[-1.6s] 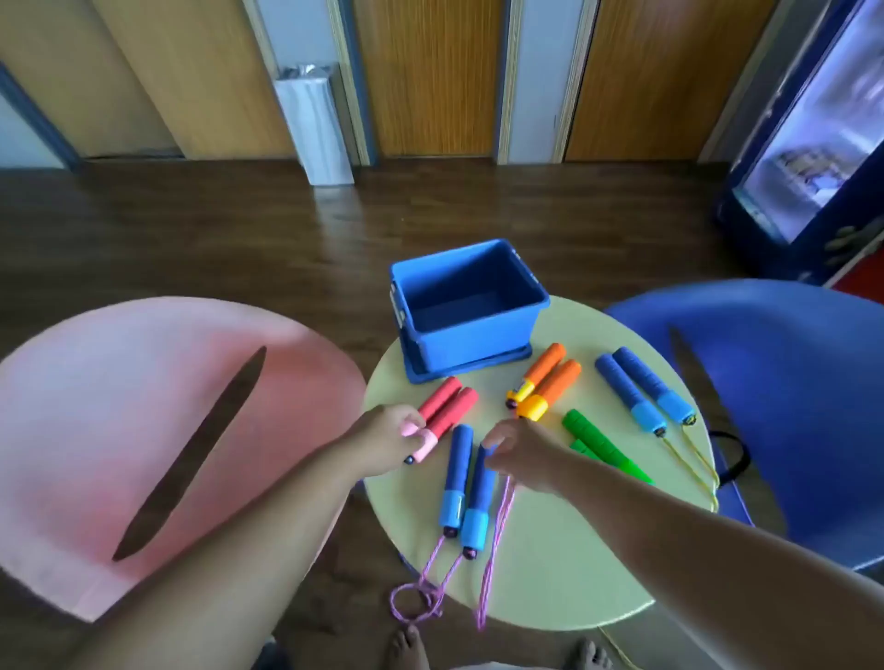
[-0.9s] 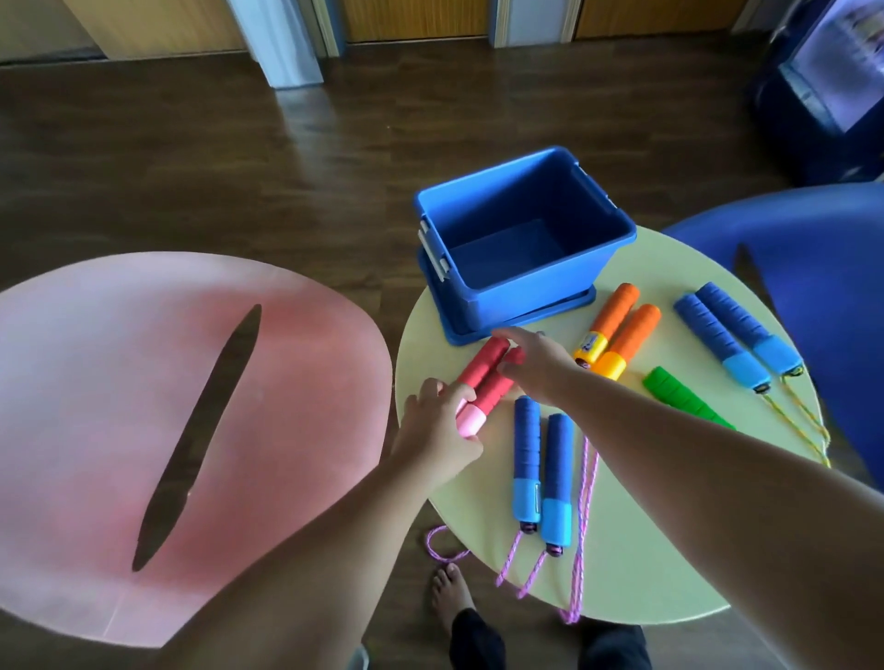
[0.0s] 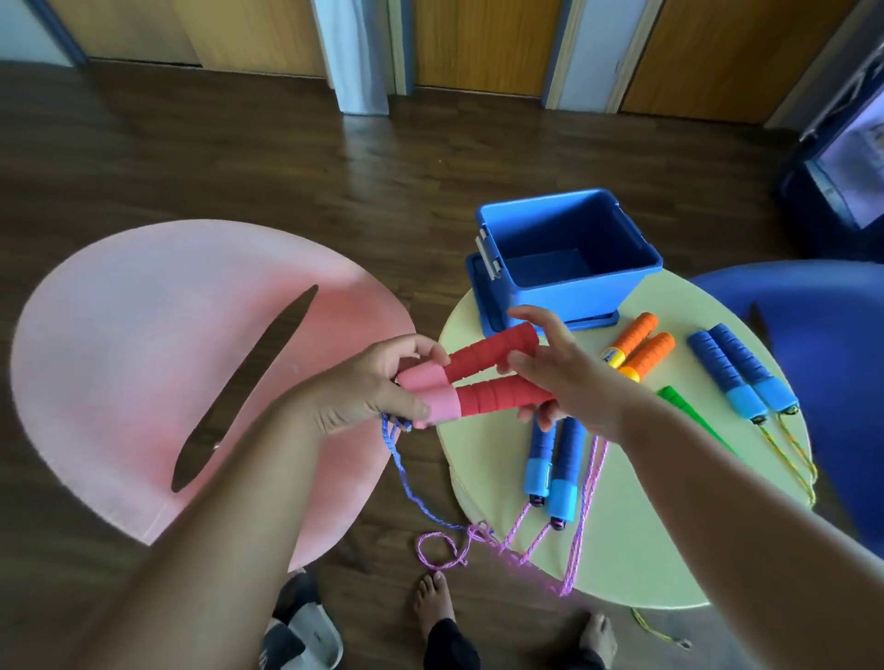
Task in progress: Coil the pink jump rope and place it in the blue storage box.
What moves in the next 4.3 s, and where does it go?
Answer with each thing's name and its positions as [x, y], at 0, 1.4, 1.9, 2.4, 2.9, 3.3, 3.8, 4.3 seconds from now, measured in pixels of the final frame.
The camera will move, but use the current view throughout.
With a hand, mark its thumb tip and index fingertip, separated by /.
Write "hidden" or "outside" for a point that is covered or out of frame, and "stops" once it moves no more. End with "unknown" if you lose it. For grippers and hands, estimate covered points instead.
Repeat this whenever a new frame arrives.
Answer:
pink and red handled jump rope with blue cord: [467, 383] [557, 432] [473, 384] [374, 400] [366, 431] [376, 419] [372, 391] [415, 460]
left hand: [432, 420]/[449, 369] [495, 394]/[487, 382] [354, 402]/[395, 394] [379, 461]/[398, 447] [398, 467]/[402, 454] [406, 451]/[414, 454] [449, 436]/[471, 450] [382, 467]/[396, 477]
right hand: [509, 355]/[504, 317] [615, 377]/[614, 386] [544, 350]/[550, 358] [449, 361]/[447, 366] [434, 381]/[430, 390] [442, 378]/[442, 385] [427, 366]/[444, 357] [442, 414]/[446, 405]

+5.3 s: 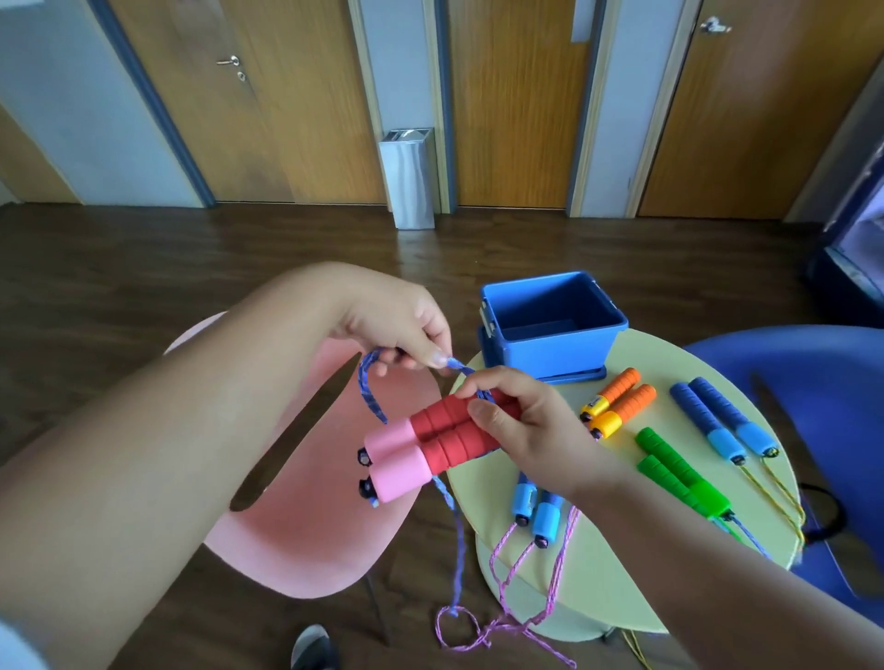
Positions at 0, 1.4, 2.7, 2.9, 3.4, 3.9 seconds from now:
pink and red handled jump rope with blue cord: [438, 439] [451, 378] [467, 379] [464, 386] [470, 395] [469, 339]
left hand: [441, 359]/[437, 369] [481, 328]/[458, 351] [477, 294]/[472, 287] [498, 302]/[482, 294] [449, 294]/[459, 291] [518, 412]/[521, 444]
right hand: [473, 403]/[458, 397] [467, 378]/[479, 343] [504, 356]/[494, 359] [501, 358]/[494, 360] [505, 368]/[498, 371] [505, 318]/[495, 322]

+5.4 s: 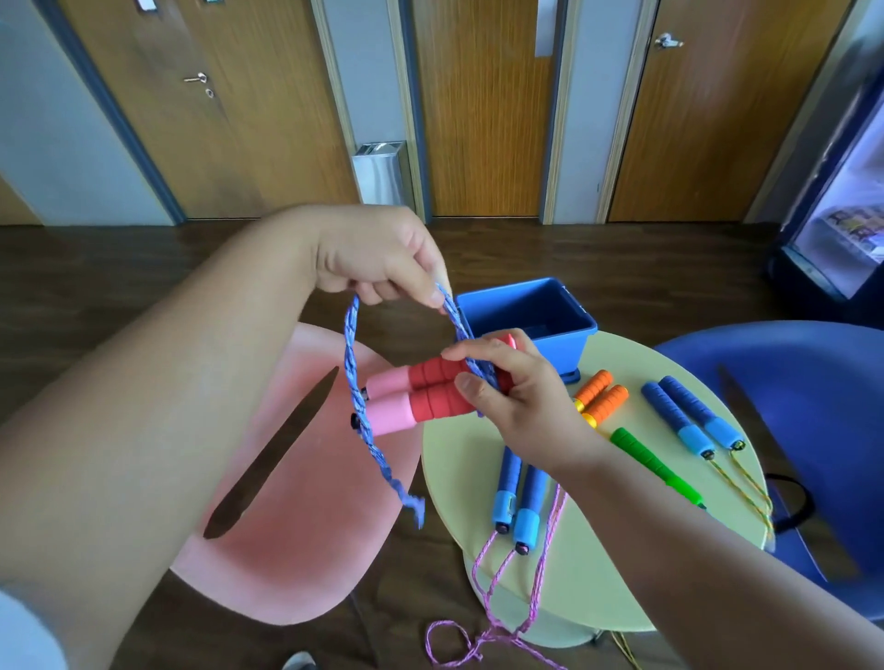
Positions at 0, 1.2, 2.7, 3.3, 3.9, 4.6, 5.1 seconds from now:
pink and red handled jump rope with blue cord: [431, 390] [471, 328] [477, 397] [484, 384] [488, 317] [433, 314] [447, 333]
left hand: [446, 316]/[435, 307] [510, 395]/[535, 419] [496, 297]/[472, 307] [411, 301]/[420, 296] [380, 308]/[391, 298] [487, 390]/[495, 400] [492, 396]/[497, 419]
right hand: [459, 376]/[445, 353] [508, 314]/[504, 305] [515, 382]/[512, 369] [526, 367]/[523, 357] [539, 308]/[536, 302] [480, 300]/[474, 295] [481, 328]/[481, 317]

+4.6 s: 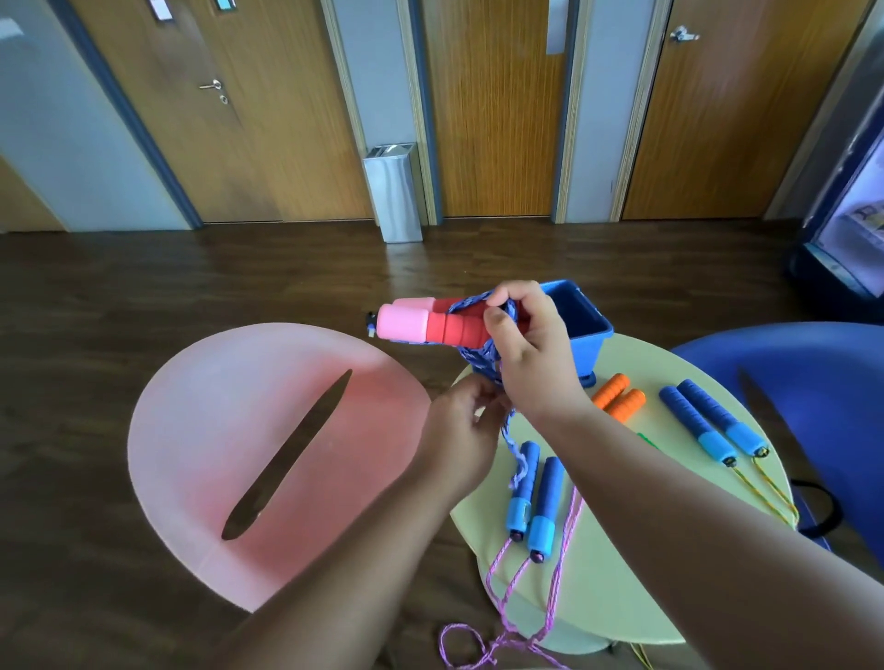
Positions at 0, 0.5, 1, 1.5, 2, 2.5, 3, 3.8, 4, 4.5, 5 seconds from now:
pink and red handled jump rope with blue cord: [446, 322] [460, 341] [464, 361] [452, 375] [459, 397] [464, 391] [437, 386] [451, 430] [462, 434] [504, 434] [541, 454]
left hand: [502, 398]/[509, 409] [507, 404]/[511, 428] [517, 411]/[501, 436] [433, 351]/[417, 356] [417, 349]/[430, 372] [427, 375]/[427, 376] [400, 370]/[404, 378] [420, 403]/[411, 400] [433, 404]/[422, 402] [481, 397]/[472, 398] [522, 419]/[521, 411]
right hand: [494, 308]/[488, 303] [495, 336]/[494, 325] [504, 352]/[498, 341] [493, 368]/[487, 355] [497, 378]/[487, 367] [522, 355]/[517, 357] [557, 410]/[559, 407] [602, 406]/[591, 412] [566, 404]/[563, 402] [539, 393]/[555, 389] [530, 408]/[531, 387]

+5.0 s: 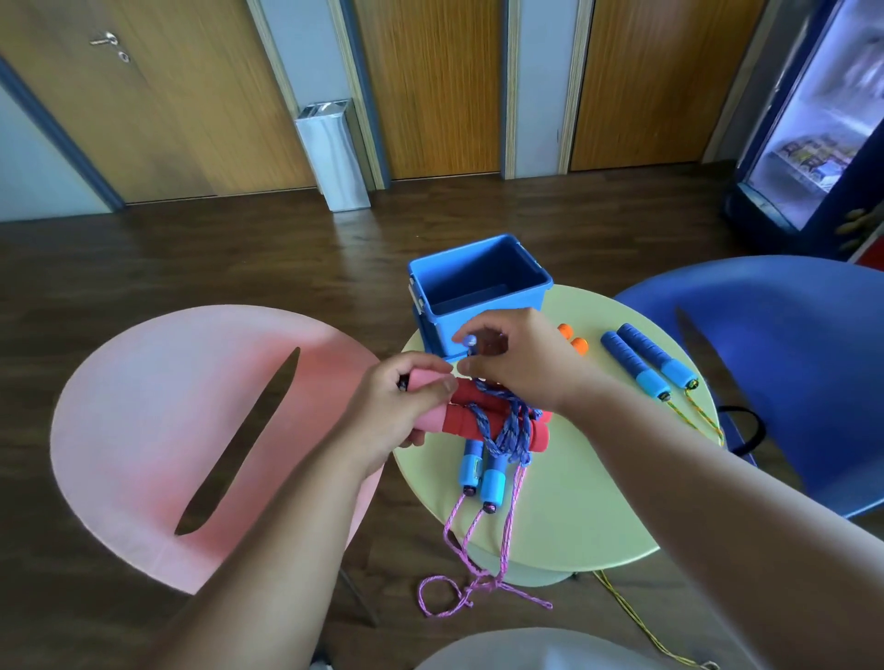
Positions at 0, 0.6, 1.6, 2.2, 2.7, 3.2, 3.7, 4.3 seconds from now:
pink and red handled jump rope with blue cord: [474, 410] [469, 367] [512, 328] [456, 294] [488, 346] [472, 376] [485, 377] [468, 341]
left hand: [453, 378]/[451, 371] [426, 339]/[431, 343] [412, 346]/[418, 340] [505, 375]/[510, 395] [442, 410]/[468, 400] [425, 342]/[424, 349] [455, 350]/[443, 354] [427, 320]/[431, 340]
right hand: [459, 367]/[459, 345] [500, 343]/[506, 325] [550, 315]/[582, 302] [493, 278]/[516, 274] [516, 329]/[540, 321] [500, 369]/[521, 347] [554, 348]/[550, 348] [483, 409]/[505, 405]

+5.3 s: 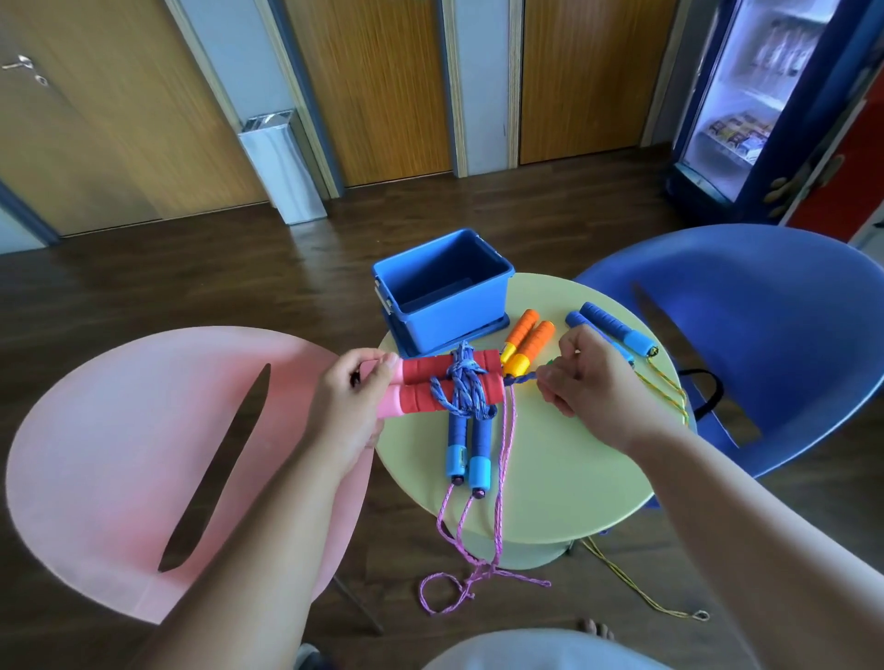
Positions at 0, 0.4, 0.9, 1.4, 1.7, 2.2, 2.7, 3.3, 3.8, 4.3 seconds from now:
pink and red handled jump rope with blue cord: [432, 385] [448, 400] [438, 380] [443, 390] [424, 392] [464, 355] [499, 276] [460, 278] [434, 288] [423, 259]
left hand: [389, 354]/[392, 359] [408, 372]/[406, 369] [389, 356]/[392, 356] [397, 365]/[391, 350] [393, 367]/[397, 384] [408, 326]/[426, 333] [464, 273]/[445, 250] [416, 267]/[431, 261] [404, 265]/[411, 262] [380, 234]/[383, 232]
right hand: [550, 372]/[571, 367] [523, 383]/[533, 382] [486, 369]/[493, 343] [480, 346]/[482, 364] [457, 341]/[459, 330] [518, 319]/[504, 333] [547, 266]/[529, 254] [503, 251]/[491, 245] [449, 293]/[451, 272] [435, 284]/[435, 268]

